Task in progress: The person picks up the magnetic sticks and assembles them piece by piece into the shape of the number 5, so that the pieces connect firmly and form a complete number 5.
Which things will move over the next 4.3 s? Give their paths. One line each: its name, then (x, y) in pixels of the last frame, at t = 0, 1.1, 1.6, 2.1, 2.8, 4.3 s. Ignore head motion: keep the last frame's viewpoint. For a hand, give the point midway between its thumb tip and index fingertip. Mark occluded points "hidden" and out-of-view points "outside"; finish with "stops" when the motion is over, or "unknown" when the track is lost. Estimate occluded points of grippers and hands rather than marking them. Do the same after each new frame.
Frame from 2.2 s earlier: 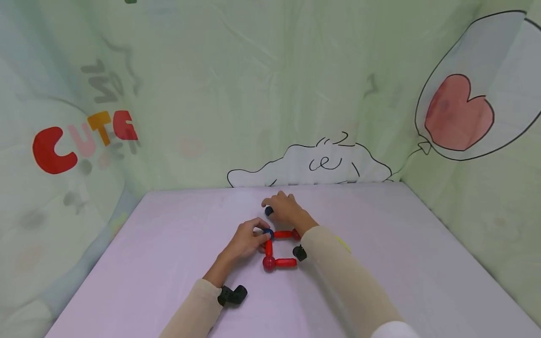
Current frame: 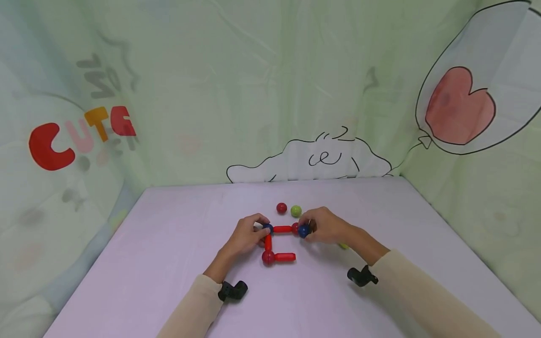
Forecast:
blue magnetic ball: (303, 231) (302, 254) (301, 254) (301, 251) stops
right hand: (313, 233) (312, 256) (311, 258) (312, 255) (309, 232) (291, 211)

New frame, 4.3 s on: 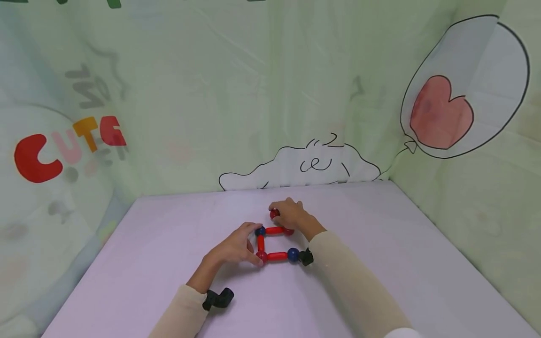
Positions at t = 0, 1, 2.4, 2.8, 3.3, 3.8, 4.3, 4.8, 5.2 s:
yellow-green magnetic stick: (333, 246) (333, 246) (333, 246) (333, 246) (333, 245) (328, 253) (302, 270) stops
right hand: (283, 217) (289, 215) (284, 213) (309, 212) (335, 236) (334, 246) (308, 256) (307, 253) (306, 243)

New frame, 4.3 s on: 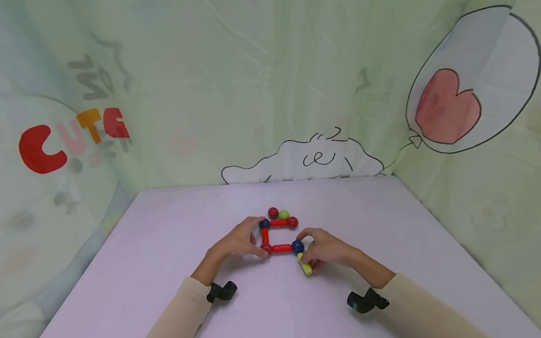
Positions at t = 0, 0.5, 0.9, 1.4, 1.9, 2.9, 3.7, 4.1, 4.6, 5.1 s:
green magnetic ball: (284, 215) (284, 215) (284, 215) (284, 215) (284, 215) (285, 215) (283, 212) (279, 212) (274, 234) (272, 256)
left hand: (280, 235) (280, 235) (280, 235) (261, 228) (259, 222) (297, 214) (295, 211) (290, 211) (287, 234) (287, 256)
right hand: (311, 250) (309, 247) (308, 237) (306, 229) (306, 230) (306, 229) (304, 229) (308, 230) (307, 240) (307, 239)

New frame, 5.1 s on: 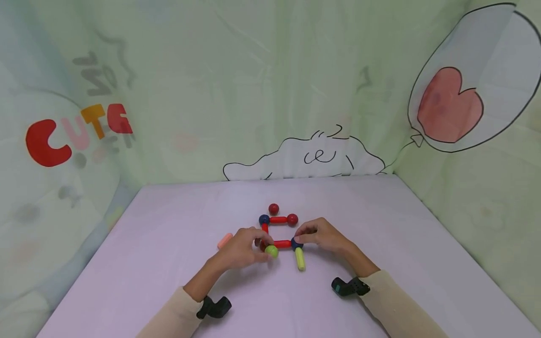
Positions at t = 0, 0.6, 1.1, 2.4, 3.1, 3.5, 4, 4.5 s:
green magnetic ball: (271, 252) (286, 274) (298, 273) (303, 275) stops
peach-pink magnetic stick: (225, 240) (225, 240) (225, 240) (225, 240) (226, 240) (227, 241) (246, 255) (266, 266)
left hand: (286, 252) (301, 275) (312, 275) (279, 254) (238, 237) (238, 244) (258, 258) (279, 269)

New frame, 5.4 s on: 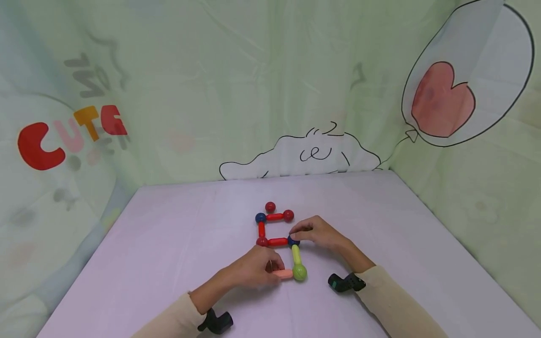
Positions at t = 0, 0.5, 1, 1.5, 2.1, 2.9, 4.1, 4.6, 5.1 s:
red magnetic ball: (270, 207) (270, 207) (270, 207) (270, 207) (270, 207) (267, 208) (257, 253) (263, 266) (265, 269)
left hand: (295, 275) (297, 273) (295, 267) (289, 217) (287, 206) (284, 208) (275, 255) (282, 267) (287, 275)

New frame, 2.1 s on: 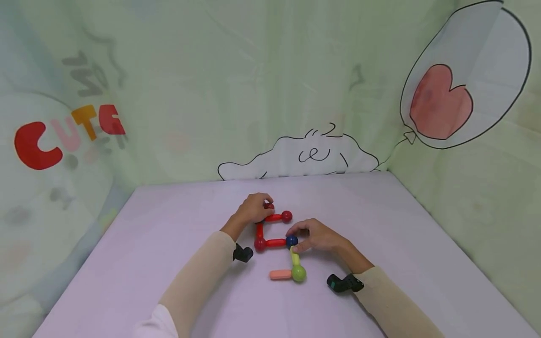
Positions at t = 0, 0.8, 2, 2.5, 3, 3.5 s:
red magnetic ball: (269, 207) (266, 208) (255, 254) (262, 266) (263, 270) (264, 273)
left hand: (286, 207) (282, 209) (273, 256) (280, 268) (285, 276) (286, 276)

